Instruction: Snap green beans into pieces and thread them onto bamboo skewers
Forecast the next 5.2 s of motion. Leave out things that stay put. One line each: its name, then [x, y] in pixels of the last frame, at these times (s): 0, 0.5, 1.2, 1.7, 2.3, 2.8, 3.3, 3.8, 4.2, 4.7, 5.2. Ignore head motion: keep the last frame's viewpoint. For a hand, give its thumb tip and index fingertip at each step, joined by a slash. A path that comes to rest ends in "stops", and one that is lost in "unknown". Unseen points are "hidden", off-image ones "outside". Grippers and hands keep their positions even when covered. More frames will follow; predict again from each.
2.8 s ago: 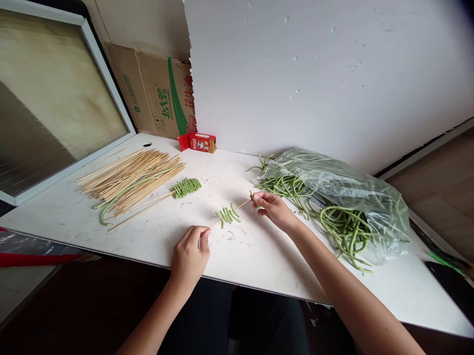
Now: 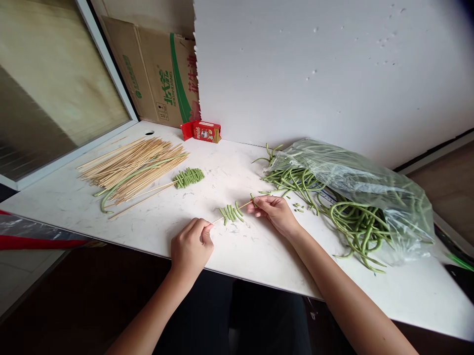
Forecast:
short green bean piece: [253, 200] [252, 201] [253, 201] [253, 202] [252, 202] [249, 206] [244, 211] [244, 211] [243, 209] stops
right hand: [256, 199]/[250, 204] [255, 200]/[250, 206] [256, 201]/[251, 205] [255, 201]/[251, 206] [254, 202]/[250, 206] [251, 205]/[248, 209] [245, 210]/[245, 215] [263, 195]/[249, 205] [273, 186]/[269, 189] [272, 194]/[264, 187] [268, 193]/[266, 194]

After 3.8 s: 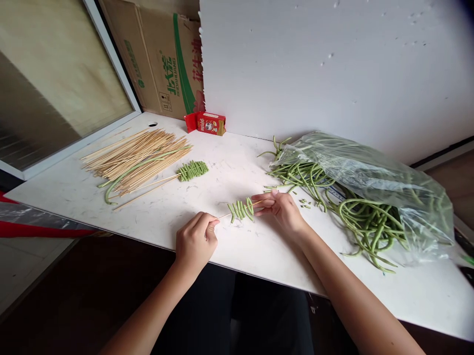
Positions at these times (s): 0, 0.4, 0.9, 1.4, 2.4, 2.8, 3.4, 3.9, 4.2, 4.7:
short green bean piece: hidden hidden hidden [275, 191] [264, 191] [264, 192] [262, 194] [261, 195] stops
right hand: [270, 189]/[254, 199] [280, 181]/[275, 184] [278, 189]/[270, 182] [274, 188]/[271, 189] [268, 192]/[262, 193] [268, 192]/[262, 194] [265, 194]/[261, 196] [263, 195]/[259, 198] stops

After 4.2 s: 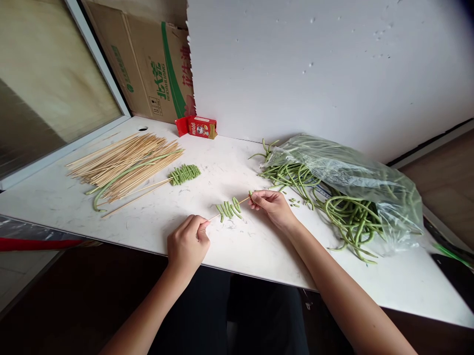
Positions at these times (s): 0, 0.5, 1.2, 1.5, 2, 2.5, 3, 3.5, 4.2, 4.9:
short green bean piece: [251, 196] [250, 197] [250, 198] [249, 199] [250, 198] [241, 207] [234, 221] [234, 221] [238, 217] [248, 195]
right hand: [253, 196]/[250, 199] [251, 196]/[249, 201] [251, 197]/[249, 202] [251, 198]/[249, 202] [251, 197]/[248, 201] [241, 206]/[241, 208] [241, 206]/[240, 208] [240, 221]/[244, 214] [241, 222]/[242, 223] [253, 197]/[253, 206]

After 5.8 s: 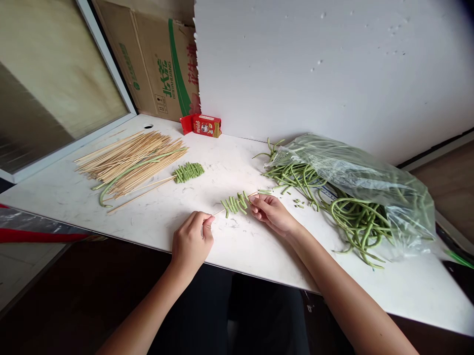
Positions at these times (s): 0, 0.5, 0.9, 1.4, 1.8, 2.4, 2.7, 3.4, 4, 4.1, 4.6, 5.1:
right hand: [250, 197]/[256, 208] [250, 198]/[256, 210] [249, 197]/[253, 210] [248, 198]/[251, 211] [247, 198]/[250, 210] [247, 199]/[248, 209] [247, 199]/[248, 208] [247, 199]/[251, 209] [247, 199]/[253, 210] [247, 199]/[253, 209] [279, 179]/[277, 184] [269, 193]/[268, 196]

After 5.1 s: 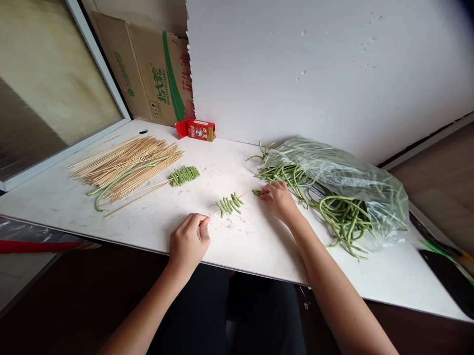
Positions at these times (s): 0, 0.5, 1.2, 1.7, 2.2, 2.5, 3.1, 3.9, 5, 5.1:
short green bean piece: [257, 191] [258, 192] [250, 189] [250, 191] [249, 193] [247, 193] [246, 194] stops
right hand: [262, 194]/[261, 196] [258, 189]/[258, 192] [254, 191]/[249, 194] [253, 191]/[248, 194] [252, 192]/[248, 197] [251, 192]/[247, 198] [250, 193]/[245, 197] stops

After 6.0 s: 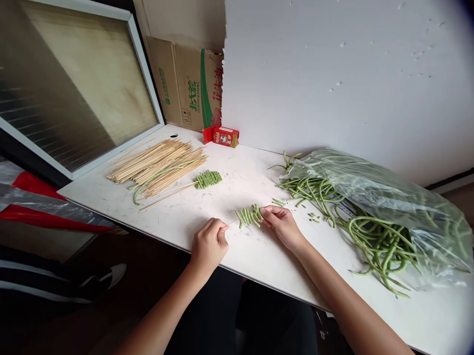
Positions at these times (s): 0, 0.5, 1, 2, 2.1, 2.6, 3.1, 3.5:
right hand: [262, 210]/[260, 218] [288, 195]/[281, 210] [285, 202]/[280, 199] [275, 203]/[271, 201] [275, 203]/[271, 202] [275, 203]/[269, 205] stops

